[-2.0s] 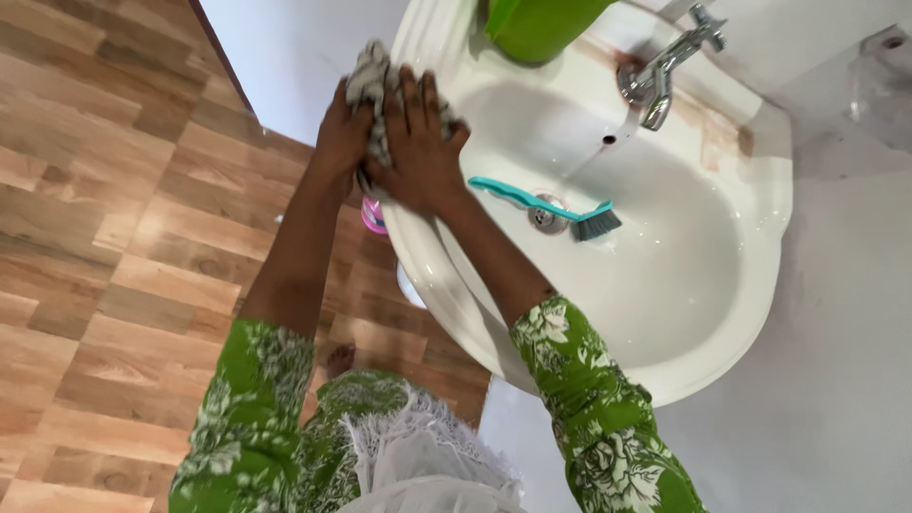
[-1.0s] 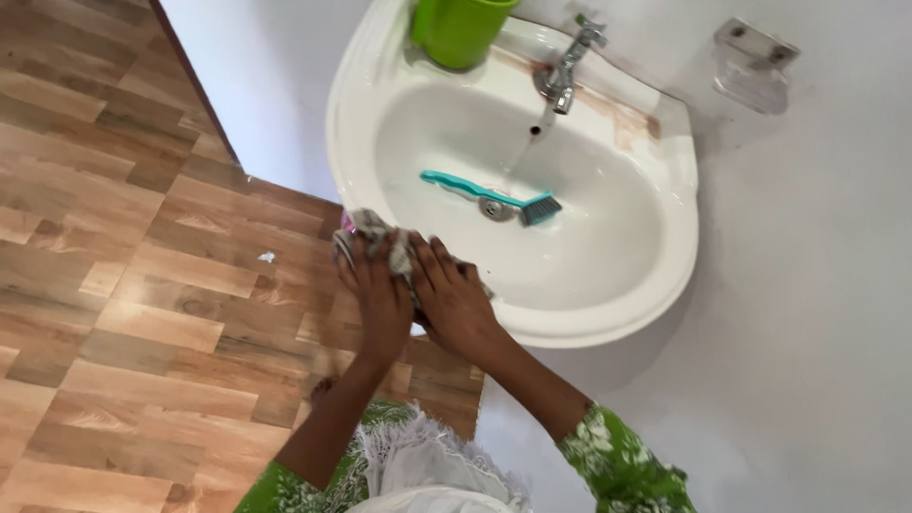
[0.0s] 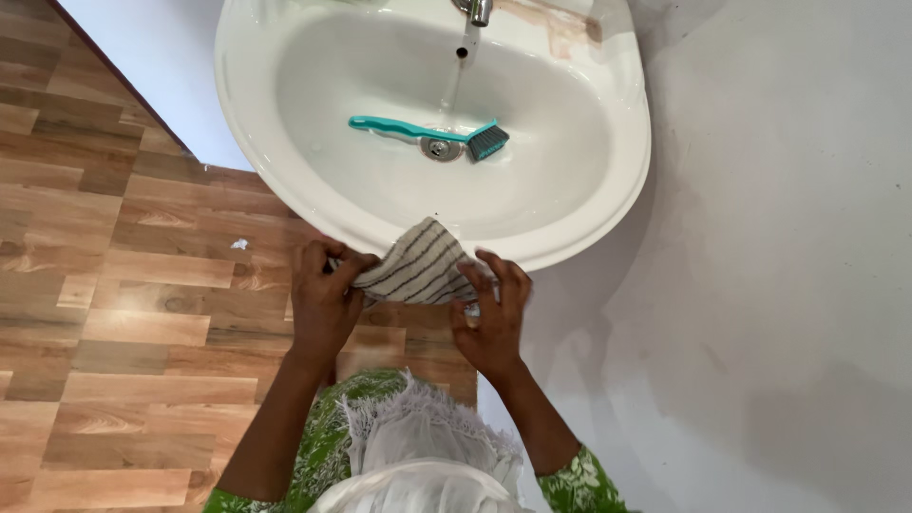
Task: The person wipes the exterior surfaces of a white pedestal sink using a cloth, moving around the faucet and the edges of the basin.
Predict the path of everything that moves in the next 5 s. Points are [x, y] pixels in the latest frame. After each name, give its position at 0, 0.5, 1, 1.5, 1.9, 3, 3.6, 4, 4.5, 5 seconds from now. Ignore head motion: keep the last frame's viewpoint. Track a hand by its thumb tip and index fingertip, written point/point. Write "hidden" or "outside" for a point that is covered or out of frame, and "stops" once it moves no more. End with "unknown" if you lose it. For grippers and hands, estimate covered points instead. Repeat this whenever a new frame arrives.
striped grey cloth: [422, 268] [383, 315] [447, 310] [476, 245] [409, 222] [338, 192] [357, 232] [260, 147] [281, 123] [279, 184]
left hand: [357, 282]/[373, 256] [317, 296]/[318, 277] [333, 292]/[333, 259] [452, 247]/[444, 224] [384, 218]/[388, 195] [308, 195]/[314, 159] [332, 256]/[316, 219] [210, 100]/[207, 65] [233, 58]/[241, 36] [235, 141]/[224, 109]
right hand: [459, 299]/[458, 267] [439, 339]/[443, 324] [576, 312]/[576, 321] [498, 248]/[505, 221] [401, 273]/[408, 230] [315, 258]/[338, 187] [357, 272]/[343, 213] [253, 123]/[229, 61] [255, 80]/[244, 32] [263, 173]/[243, 116]

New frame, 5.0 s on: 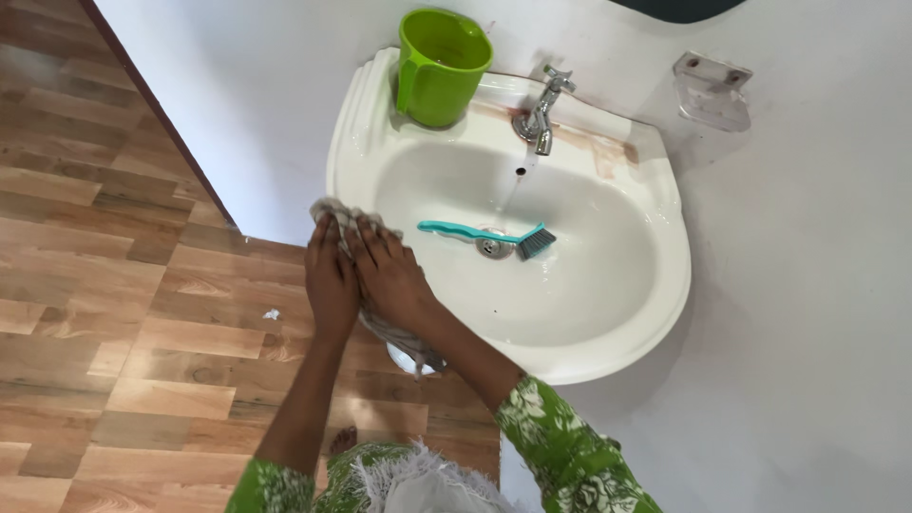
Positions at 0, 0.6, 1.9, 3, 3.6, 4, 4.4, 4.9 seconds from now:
striped grey cloth: [373, 285] [546, 363] [477, 340] [623, 280] [623, 277] [620, 285] [619, 328] [536, 361]
left hand: [341, 248]/[334, 220] [526, 389]/[531, 350] [470, 372]/[464, 320] [672, 291]/[666, 244] [673, 294]/[663, 244] [657, 320]/[648, 286] [626, 344]/[643, 313] [538, 364]/[558, 327]
right hand: [361, 275]/[353, 228] [567, 394]/[550, 365] [486, 379]/[498, 330] [648, 229]/[654, 221] [633, 235]/[653, 224] [620, 255]/[654, 238] [629, 300]/[661, 294] [549, 381]/[587, 353]

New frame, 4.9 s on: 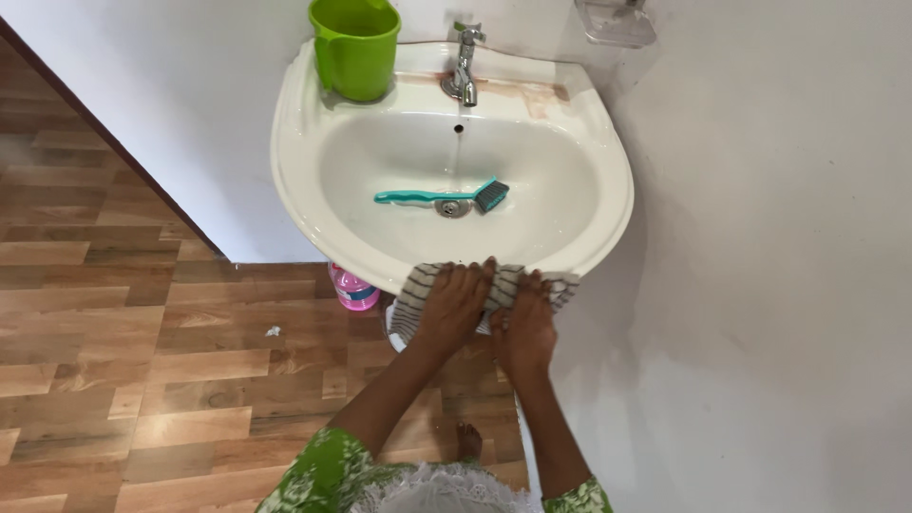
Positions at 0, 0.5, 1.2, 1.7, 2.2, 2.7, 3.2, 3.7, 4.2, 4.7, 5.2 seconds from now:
striped grey cloth: [482, 294] [373, 264] [494, 296] [547, 268] [433, 297] [426, 297] [549, 271] [459, 295] [355, 254] [386, 276] [495, 294]
left hand: [483, 296]/[490, 256] [389, 281]/[387, 245] [526, 308]/[513, 261] [564, 267]/[569, 231] [438, 323]/[424, 288] [451, 328]/[414, 293] [573, 319]/[566, 267] [463, 324]/[456, 300] [350, 266]/[325, 229] [386, 293]/[370, 265] [515, 313]/[503, 274]
right hand: [500, 311]/[527, 277] [391, 320]/[387, 274] [562, 289]/[537, 253] [586, 252]/[584, 226] [453, 330]/[445, 300] [446, 347]/[435, 298] [584, 267]/[573, 251] [477, 320]/[471, 284] [346, 267]/[335, 226] [398, 293]/[375, 252] [519, 314]/[512, 263]

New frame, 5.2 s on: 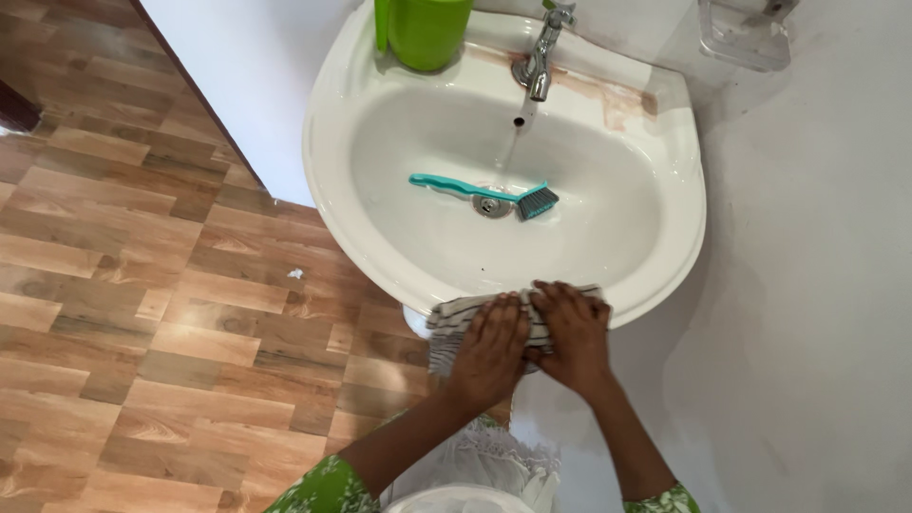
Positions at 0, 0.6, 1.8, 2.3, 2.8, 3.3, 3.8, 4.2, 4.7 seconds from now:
striped grey cloth: [510, 325] [446, 311] [530, 329] [610, 294] [598, 305] [485, 321] [417, 294] [364, 256] [371, 278]
left hand: [526, 352]/[523, 308] [435, 322]/[430, 288] [550, 385]/[531, 330] [618, 327]/[636, 284] [606, 335]/[625, 296] [484, 344]/[485, 318] [403, 286]/[398, 258] [337, 231]/[328, 195] [364, 281]/[349, 247]
right hand: [531, 352]/[537, 296] [439, 338]/[448, 280] [549, 350]/[541, 308] [638, 277]/[638, 260] [629, 297]/[637, 276] [516, 350]/[493, 308] [428, 306]/[415, 256] [347, 251]/[342, 190] [381, 294]/[366, 230]

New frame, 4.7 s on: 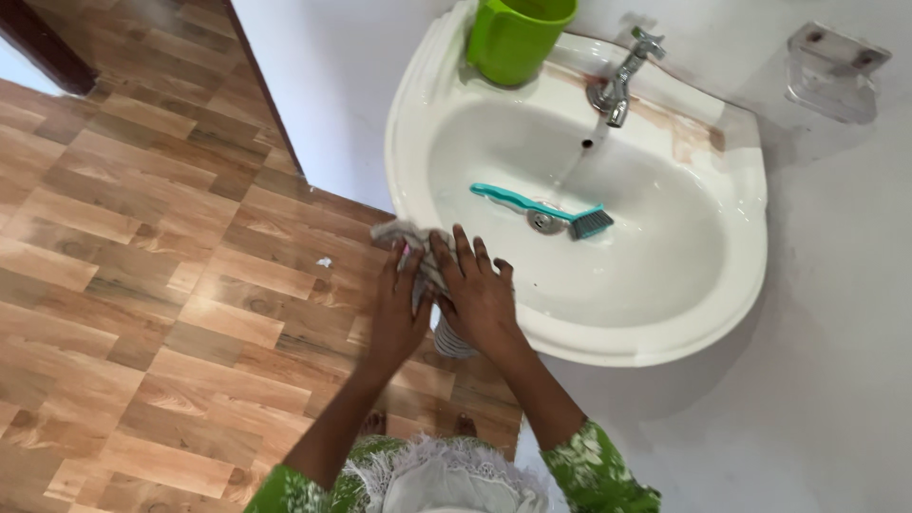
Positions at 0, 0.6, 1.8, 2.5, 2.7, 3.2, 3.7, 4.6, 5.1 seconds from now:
striped grey cloth: [435, 282] [503, 331] [399, 182] [434, 291] [466, 340] [545, 382] [432, 252] [431, 132] [406, 198]
left hand: [427, 284]/[416, 248] [495, 364]/[473, 320] [394, 76]/[397, 78] [432, 223]/[435, 201] [437, 271]/[467, 243] [489, 333]/[508, 312] unknown
right hand: [441, 298]/[437, 234] [505, 371]/[497, 324] [382, 138]/[390, 73] [393, 234]/[375, 199] [424, 287]/[397, 260] [514, 349]/[481, 332] [406, 237]/[396, 218] [408, 117]/[424, 102] [383, 157]/[395, 156]

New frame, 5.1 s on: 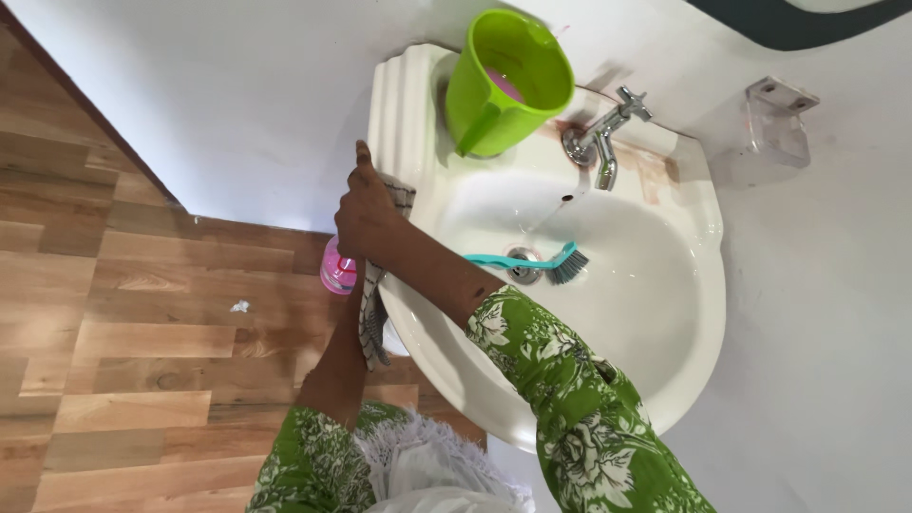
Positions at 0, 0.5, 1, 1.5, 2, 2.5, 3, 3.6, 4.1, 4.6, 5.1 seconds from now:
striped grey cloth: [378, 271] [432, 383] [549, 440] [641, 431] [606, 458] [564, 409] [622, 380] [549, 426] [641, 367] [656, 301] [660, 249]
left hand: [362, 213]/[383, 199] [410, 338]/[427, 313] [514, 403]/[528, 383] [609, 403]/[618, 388] [598, 483]/[587, 448] [542, 433]/[533, 394] [609, 429]/[626, 395] [532, 459]/[566, 439] [629, 424]/[663, 386] [683, 339]/[678, 309] [685, 295]/[677, 266]
right hand: [353, 241]/[367, 235] [400, 382]/[400, 358] [538, 443]/[502, 450] [646, 423]/[636, 423] [690, 480]/[699, 454] [570, 437]/[585, 406] [644, 353]/[652, 340] [513, 409]/[504, 392] [577, 364]/[590, 351] [604, 320]/[608, 310] [606, 329]/[605, 322]

